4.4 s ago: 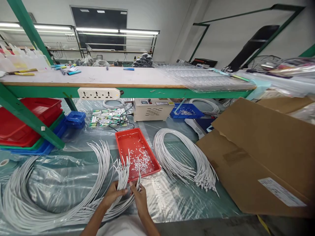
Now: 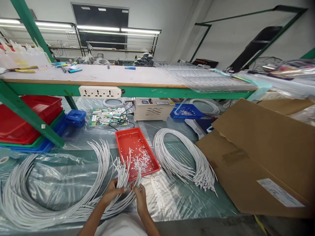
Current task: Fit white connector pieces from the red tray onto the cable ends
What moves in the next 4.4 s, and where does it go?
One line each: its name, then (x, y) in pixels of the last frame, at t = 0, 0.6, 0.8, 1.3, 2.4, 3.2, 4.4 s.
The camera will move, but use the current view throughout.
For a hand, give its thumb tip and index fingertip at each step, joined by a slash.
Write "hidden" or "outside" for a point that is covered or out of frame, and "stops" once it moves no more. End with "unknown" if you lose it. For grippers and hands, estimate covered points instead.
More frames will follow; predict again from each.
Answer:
right hand: (133, 185)/(132, 187) (131, 182)/(131, 183) (130, 182)/(131, 187) (131, 184)/(132, 186) (131, 181)/(131, 183) (127, 182)/(128, 180) (130, 183)/(130, 183)

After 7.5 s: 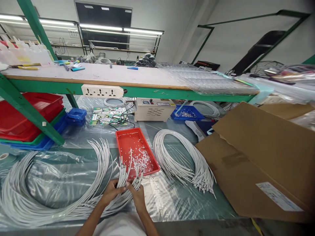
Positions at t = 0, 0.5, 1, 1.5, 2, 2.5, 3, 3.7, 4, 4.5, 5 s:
right hand: (127, 183)/(128, 182) (128, 183)/(129, 182) (126, 184)/(127, 181) (128, 184)/(128, 184) (128, 184)/(129, 188) (125, 184)/(126, 182) (126, 185)/(129, 188) (124, 187)/(126, 184) (126, 186)/(129, 187) (128, 186)/(129, 188) (125, 183)/(126, 182)

